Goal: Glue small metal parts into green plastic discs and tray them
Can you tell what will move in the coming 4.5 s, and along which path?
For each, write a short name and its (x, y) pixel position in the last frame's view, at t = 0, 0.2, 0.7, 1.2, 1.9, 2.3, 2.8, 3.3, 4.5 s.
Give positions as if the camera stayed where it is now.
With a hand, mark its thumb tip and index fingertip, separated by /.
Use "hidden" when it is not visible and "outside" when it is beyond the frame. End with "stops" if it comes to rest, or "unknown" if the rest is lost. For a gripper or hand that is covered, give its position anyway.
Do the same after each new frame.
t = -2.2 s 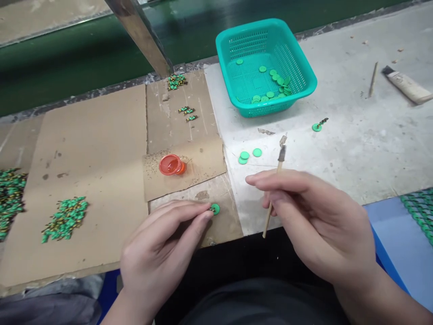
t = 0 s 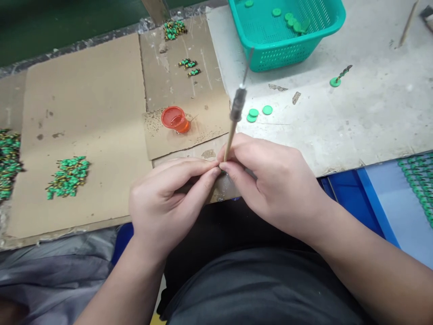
wooden glue applicator with needle tip: (237, 108) (205, 119) (248, 88) (230, 93) (227, 126) (340, 101) (358, 138) outside (266, 126)
small green and gold metal part: (221, 167) (221, 167) (221, 167) (221, 167) (221, 167) (199, 182) (249, 126) (347, 48) (330, 65)
green plastic disc: (222, 167) (222, 166) (222, 166) (222, 168) (221, 168) (213, 188) (256, 137) (336, 64) (324, 73)
left hand: (213, 170)/(222, 170) (212, 169)/(219, 172) (210, 170)/(220, 167) (213, 170)/(221, 166) (214, 169)/(220, 168) (192, 175)/(188, 178) (254, 108)/(242, 129) (353, 58)/(330, 67) unknown
right hand: (228, 164)/(220, 176) (226, 167)/(219, 180) (233, 146)/(228, 153) (230, 152)/(228, 161) (230, 153)/(223, 160) (285, 133)/(290, 133) (318, 147)/(311, 151) (404, 167)/(386, 171) (246, 121)/(242, 131)

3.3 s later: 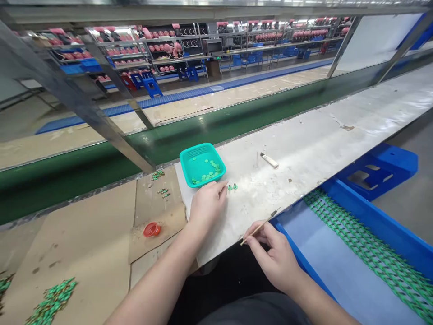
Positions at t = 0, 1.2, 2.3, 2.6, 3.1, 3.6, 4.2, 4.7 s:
wooden glue applicator with needle tip: (259, 227) (210, 219) (218, 217) (217, 221) (208, 241) (221, 216) (215, 221) (195, 252)
green plastic disc: (198, 220) (198, 220) (198, 220) (198, 220) (190, 246) stops
right hand: (248, 237)/(246, 240) (199, 220)/(199, 225) (210, 219)/(207, 220) (204, 226)/(199, 226) (193, 249)/(193, 243) (212, 219)/(207, 217) (207, 224)/(203, 228) (178, 260)/(180, 260)

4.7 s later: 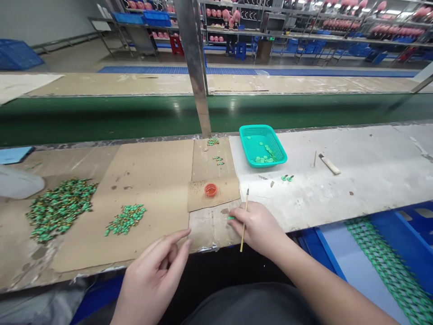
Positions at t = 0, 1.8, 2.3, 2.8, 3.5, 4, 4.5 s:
wooden glue applicator with needle tip: (244, 219) (234, 176) (231, 183) (230, 182) (227, 182) (246, 223) (247, 223)
right hand: (229, 220)/(228, 221) (219, 183)/(221, 190) (212, 187)/(216, 196) (212, 188)/(215, 196) (210, 186)/(214, 196) (239, 220)/(230, 218) (235, 218)/(228, 219)

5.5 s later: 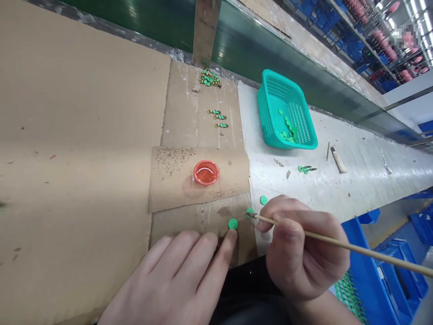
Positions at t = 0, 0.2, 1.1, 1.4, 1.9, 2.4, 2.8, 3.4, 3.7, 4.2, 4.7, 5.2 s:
wooden glue applicator with needle tip: (335, 243) (336, 190) (332, 221) (319, 272) (320, 265) (300, 274) (330, 255) (276, 152) (270, 152) (271, 151) (327, 250) (316, 243)
right hand: (279, 221)/(271, 226) (253, 181)/(249, 192) (261, 202)/(254, 210) (269, 241)/(259, 249) (261, 233)/(255, 246) (258, 238)/(249, 250) (270, 230)/(263, 235) (222, 158)/(228, 182) (220, 158)/(226, 183) (222, 158)/(227, 181) (270, 230)/(263, 236) (259, 228)/(255, 238)

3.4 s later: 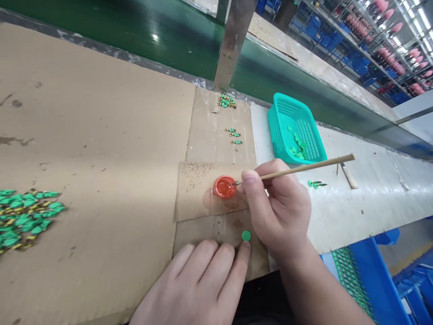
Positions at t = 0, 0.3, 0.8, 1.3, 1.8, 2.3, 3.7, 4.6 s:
wooden glue applicator with needle tip: (291, 172) (285, 171) (287, 171) (341, 266) (331, 259) (349, 269) (327, 227) (320, 229)
left hand: (228, 265)/(244, 246) (226, 265)/(244, 247) (227, 266)/(245, 247) (229, 272)/(244, 246) (227, 272)/(244, 246) (223, 273)/(245, 246) (244, 256)/(243, 254) (249, 248)/(242, 246)
right hand: (243, 174)/(247, 196) (241, 174)/(246, 197) (243, 174)/(246, 195) (284, 243)/(279, 249) (273, 241)/(271, 250) (286, 242)/(285, 235) (302, 239)/(314, 229) (302, 240)/(306, 239)

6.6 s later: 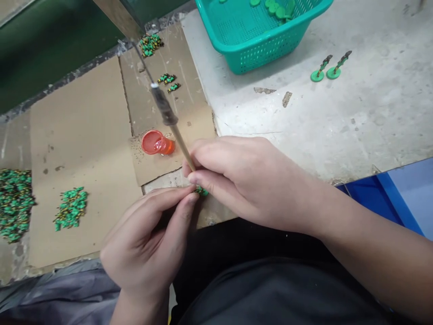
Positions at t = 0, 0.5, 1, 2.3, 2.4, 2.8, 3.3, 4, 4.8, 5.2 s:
wooden glue applicator with needle tip: (168, 116) (155, 122) (149, 137) (212, 162) (213, 161) (210, 169) (194, 167) (306, 131) (292, 153) outside
green plastic disc: (203, 190) hidden hidden hidden hidden hidden hidden (202, 192) (171, 264) (299, 79)
small green and gold metal part: (199, 190) hidden hidden hidden hidden hidden hidden (192, 192) hidden (307, 60)
left hand: (192, 200)/(193, 194) (191, 203)/(191, 198) (190, 203)/(191, 203) (193, 197)/(198, 195) (192, 197)/(198, 195) (191, 198)/(197, 195) (193, 198)/(199, 200) (180, 196)/(187, 192) unknown
right hand: (187, 181)/(200, 195) (182, 186)/(189, 195) (176, 186)/(199, 201) (196, 192)/(198, 207) (195, 192)/(198, 207) (192, 198)/(194, 206) (192, 190)/(194, 210) (245, 168)/(254, 181) (244, 178)/(253, 189) (417, 187)/(364, 203)

